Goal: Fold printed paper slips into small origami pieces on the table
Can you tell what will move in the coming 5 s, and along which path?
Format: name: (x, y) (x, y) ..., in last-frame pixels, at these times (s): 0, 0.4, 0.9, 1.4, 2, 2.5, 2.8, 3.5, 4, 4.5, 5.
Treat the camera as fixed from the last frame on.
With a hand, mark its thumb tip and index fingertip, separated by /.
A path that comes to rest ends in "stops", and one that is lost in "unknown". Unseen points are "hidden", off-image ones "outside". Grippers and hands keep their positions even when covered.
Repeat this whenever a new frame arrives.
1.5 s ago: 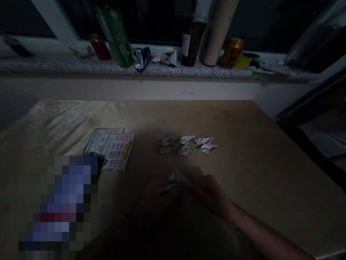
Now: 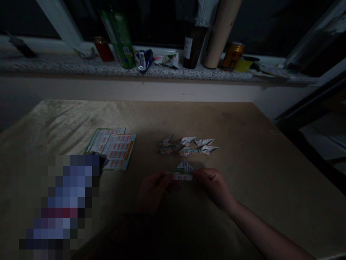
partly folded printed paper slip: (183, 173) (186, 176) (187, 174) (187, 186) (182, 183) (182, 184) (184, 189) (185, 196) (187, 202) (190, 205) (188, 197)
left hand: (174, 174)/(176, 180) (174, 177)/(177, 184) (177, 177)/(178, 184) (179, 184)/(183, 192) (178, 183)/(179, 186) (177, 183)/(177, 187) (177, 185)/(178, 178) (177, 185)/(181, 191) (178, 190)/(181, 191) (175, 189)/(178, 185) (173, 183)/(173, 188)
right hand: (194, 172)/(206, 185) (187, 182)/(188, 190) (187, 181)/(185, 166) (188, 196)/(180, 183) (185, 185)/(178, 177) (183, 187)/(179, 183) (183, 183)/(185, 187) (180, 188)/(185, 193) (181, 193)/(184, 200) (183, 192)/(189, 200) (183, 187)/(189, 195)

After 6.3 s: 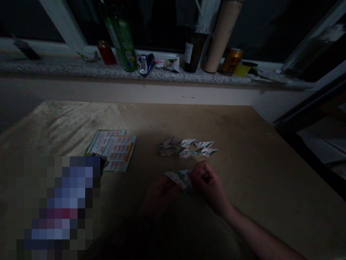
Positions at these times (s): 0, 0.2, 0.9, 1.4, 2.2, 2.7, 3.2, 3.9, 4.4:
partly folded printed paper slip: (181, 178) (181, 178) (178, 176) (177, 177) (184, 180) (178, 178) (174, 177) (180, 182) (180, 188)
left hand: (182, 185)/(183, 178) (183, 184)/(183, 178) (181, 185)/(177, 169) (179, 186)/(178, 170) (181, 187)/(181, 172) (175, 178)/(180, 188) (177, 178)/(180, 183) (189, 195)/(185, 185) (189, 199)/(185, 206)
right hand: (191, 174)/(196, 177) (191, 174)/(192, 170) (188, 179)/(187, 169) (183, 187)/(180, 172) (187, 189)/(183, 174) (190, 186)/(181, 173) (187, 191)/(175, 179) (185, 181)/(181, 181) (182, 183)/(180, 192)

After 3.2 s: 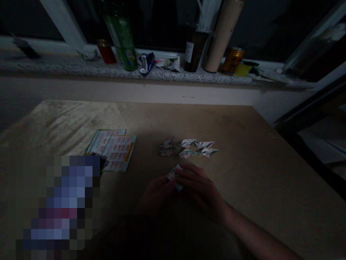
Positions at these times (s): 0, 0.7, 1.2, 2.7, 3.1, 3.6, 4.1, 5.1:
partly folded printed paper slip: (175, 177) (180, 182) (180, 188) (181, 181) (182, 179) (180, 182) stops
left hand: (178, 178)/(180, 183) (190, 196)/(185, 185) (189, 199)/(185, 206) (174, 179)/(170, 198) (171, 178)/(171, 195) (180, 183)/(179, 203) (176, 178)/(178, 194) (182, 204)/(183, 184)
right hand: (187, 191)/(175, 179) (185, 181)/(181, 181) (183, 184)/(180, 192) (179, 192)/(185, 208) (183, 189)/(188, 204) (185, 180)/(187, 195) (185, 193)/(182, 181) (187, 193)/(185, 190)

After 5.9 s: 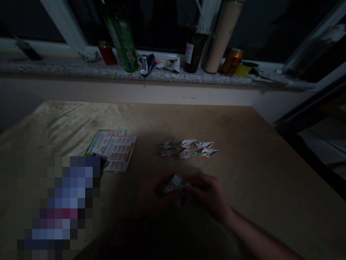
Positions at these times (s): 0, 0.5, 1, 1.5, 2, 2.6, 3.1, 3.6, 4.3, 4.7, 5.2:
partly folded printed paper slip: (177, 186) (177, 186) (178, 185) (179, 183) (181, 184) (182, 191) (184, 194) (182, 191) (184, 190) (184, 191) (187, 199)
left hand: (180, 192)/(176, 174) (180, 187)/(179, 182) (177, 187)/(177, 184) (177, 185)/(177, 183) (177, 184)/(176, 194) (181, 188)/(182, 196) (180, 189)/(176, 203) (176, 186)/(170, 200) (179, 186)/(176, 198) (181, 186)/(181, 200) (179, 195)/(184, 203)
right hand: (184, 190)/(182, 182) (186, 190)/(182, 186) (186, 186)/(184, 173) (186, 182)/(183, 170) (183, 187)/(180, 189) (184, 188)/(181, 198) (180, 195)/(182, 205) (184, 188)/(184, 197) (188, 182)/(190, 198) (188, 185)/(194, 200) (183, 196)/(188, 208)

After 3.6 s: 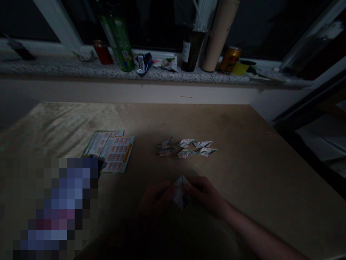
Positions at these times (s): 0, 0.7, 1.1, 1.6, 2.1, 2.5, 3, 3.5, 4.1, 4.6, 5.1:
partly folded printed paper slip: (181, 191) (182, 190) (183, 191) (186, 199) (183, 200) (183, 205) (186, 208) (182, 197) (176, 186) (178, 186) (179, 181)
left hand: (174, 186)/(169, 200) (177, 186)/(175, 198) (180, 186)/(180, 200) (178, 196)/(183, 203) (176, 206)/(180, 201) (183, 190)/(183, 206) (185, 199)/(185, 213) unknown
right hand: (182, 188)/(182, 197) (186, 182)/(189, 197) (187, 185)/(193, 199) (182, 196)/(187, 208) (183, 186)/(186, 202) (182, 187)/(186, 205) (181, 188)/(190, 201) (180, 192)/(186, 206) (185, 182)/(195, 192) (185, 181)/(189, 192) (185, 184)/(184, 182)

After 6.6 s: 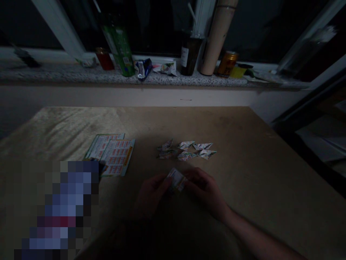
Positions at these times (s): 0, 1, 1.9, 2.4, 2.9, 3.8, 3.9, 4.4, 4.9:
left hand: (173, 178)/(175, 180) (172, 178)/(174, 183) (180, 192)/(181, 187) (180, 194)/(181, 191) (178, 190)/(181, 196) (179, 189)/(178, 204) (180, 191)/(179, 201) (176, 185)/(181, 197) (177, 183)/(183, 193)
right hand: (184, 183)/(183, 176) (181, 199)/(178, 188) (184, 186)/(183, 182) (183, 186)/(182, 175) (183, 185)/(181, 193) (185, 183)/(183, 191) (186, 181)/(185, 190) (186, 180)/(187, 188) (187, 178)/(189, 187)

